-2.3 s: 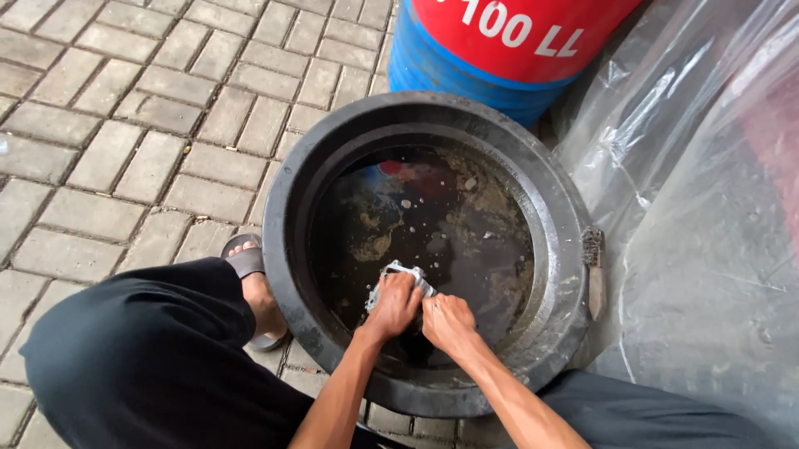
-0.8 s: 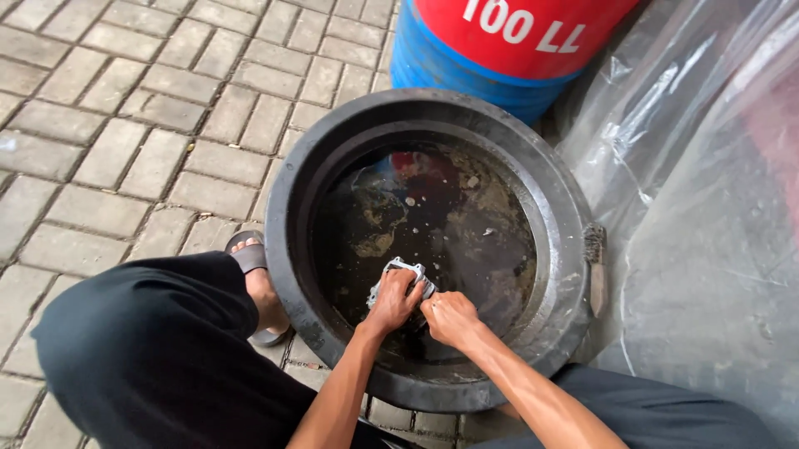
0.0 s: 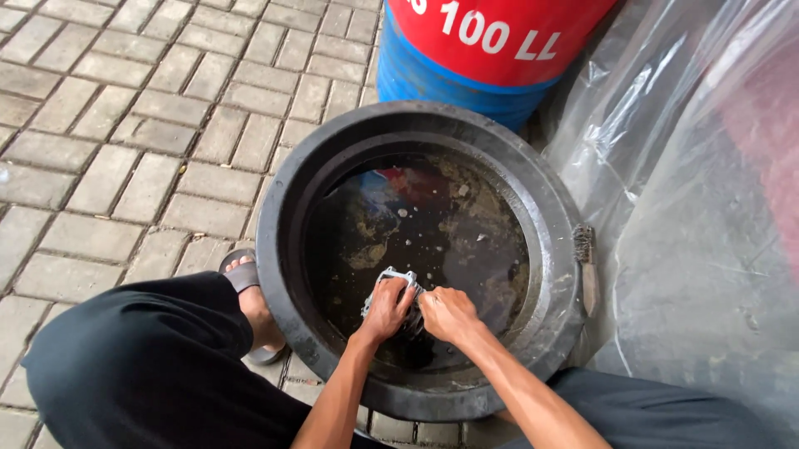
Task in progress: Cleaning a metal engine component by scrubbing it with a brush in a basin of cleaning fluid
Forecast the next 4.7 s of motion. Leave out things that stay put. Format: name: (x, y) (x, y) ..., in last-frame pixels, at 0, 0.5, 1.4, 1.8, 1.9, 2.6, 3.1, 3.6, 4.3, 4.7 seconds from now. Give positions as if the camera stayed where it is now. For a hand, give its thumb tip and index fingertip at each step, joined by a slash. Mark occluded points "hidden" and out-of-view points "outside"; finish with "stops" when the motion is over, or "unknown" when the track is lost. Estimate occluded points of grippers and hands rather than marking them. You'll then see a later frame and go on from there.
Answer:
small thin scrubbing brush: (422, 292) hidden hidden hidden hidden (426, 308) (427, 315) (434, 318) (430, 306) (436, 308)
right hand: (431, 309)/(437, 317) (425, 320)/(429, 326) (434, 311)/(439, 317) (420, 314)/(426, 324) (423, 314)/(429, 322) (433, 310)/(435, 318) (431, 317)/(432, 333) (444, 323)/(444, 335) (440, 313)/(446, 324) (449, 317)/(445, 323)

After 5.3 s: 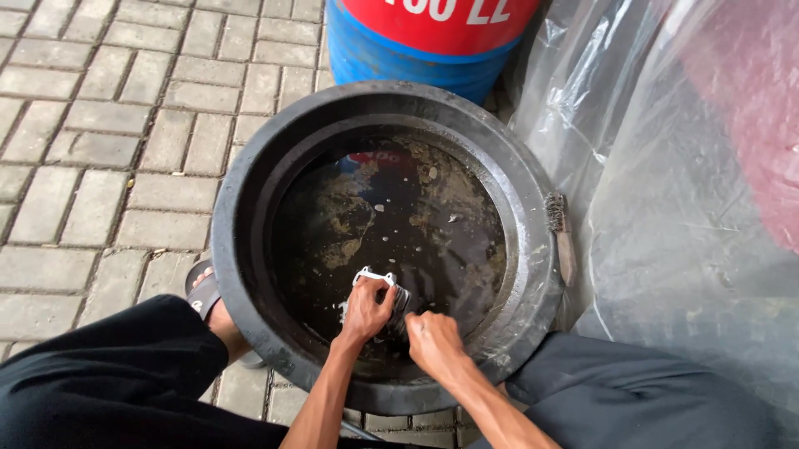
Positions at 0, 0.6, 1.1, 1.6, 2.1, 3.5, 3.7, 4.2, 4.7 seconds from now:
small thin scrubbing brush: (407, 318) (406, 316) (404, 313) (412, 320) (403, 331) (412, 317) (409, 324) (404, 351) (507, 316)
left hand: (393, 292)/(389, 294) (392, 287)/(388, 293) (387, 286)/(385, 296) (399, 294)/(395, 301) (400, 296)/(395, 302) (402, 293)/(394, 302) (401, 292)/(394, 300) (395, 288)/(388, 295) (377, 274)/(375, 287)
right hand: (420, 328)/(420, 333) (420, 324)/(411, 323) (418, 320)/(418, 330) (422, 329)/(421, 333) (417, 341)/(416, 344) (420, 326)/(421, 332) (419, 332)/(421, 341) (417, 357)/(421, 363) (509, 327)/(504, 321)

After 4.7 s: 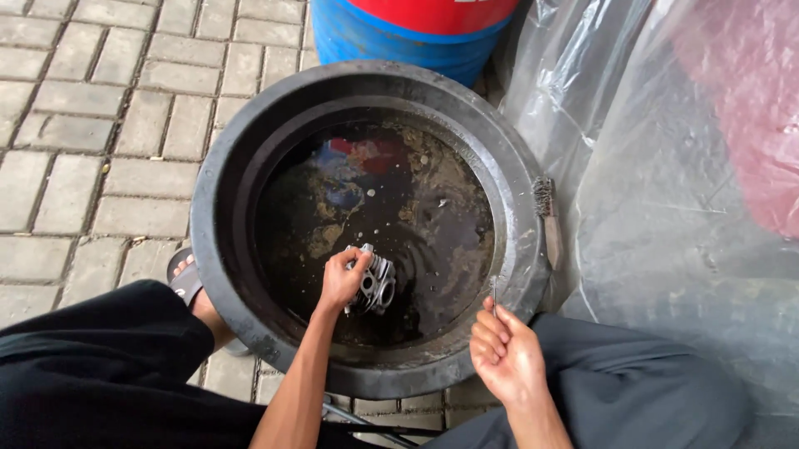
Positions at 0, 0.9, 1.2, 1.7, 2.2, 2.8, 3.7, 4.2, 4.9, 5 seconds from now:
small thin scrubbing brush: (493, 296) (455, 294) (451, 295) (446, 297) (436, 294) (402, 274) (403, 282) (421, 267) (443, 219) (443, 218)
left hand: (365, 257)/(364, 270) (368, 259)/(358, 271) (373, 262)/(356, 271) (367, 259)/(364, 265) (371, 262)/(366, 268) (381, 267)/(372, 274) stops
right hand: (495, 306)/(491, 300) (461, 308)/(453, 306) (456, 310)/(448, 309) (452, 311)/(443, 311) (443, 310)/(424, 308) (413, 284)/(405, 277) (409, 288)/(405, 282) (422, 269)/(419, 273) (448, 228)/(447, 229) (443, 232)/(437, 230)

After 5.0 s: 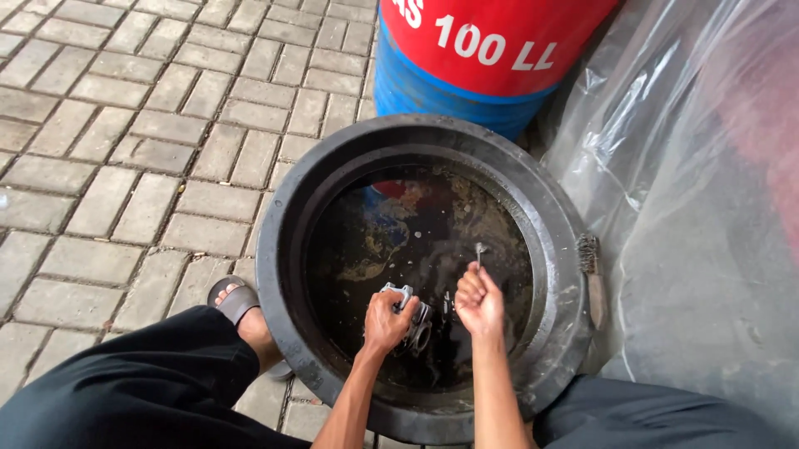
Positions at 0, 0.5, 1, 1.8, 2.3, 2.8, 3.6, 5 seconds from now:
small thin scrubbing brush: (478, 257) (457, 259) (455, 288) (431, 306) stops
left hand: (417, 300)/(405, 308) (414, 297)/(403, 300) (411, 297)/(398, 298) (415, 300)/(404, 303) (417, 303)/(405, 305) (424, 307)/(410, 316) (416, 299)/(405, 306) (419, 309)/(402, 284)
right hand: (477, 270)/(471, 268) (472, 273)/(464, 280) (474, 303)/(472, 309) (445, 314)/(435, 306) (445, 314)/(443, 323) (443, 323)/(441, 336) (444, 316)/(440, 321) (444, 316)/(441, 324)

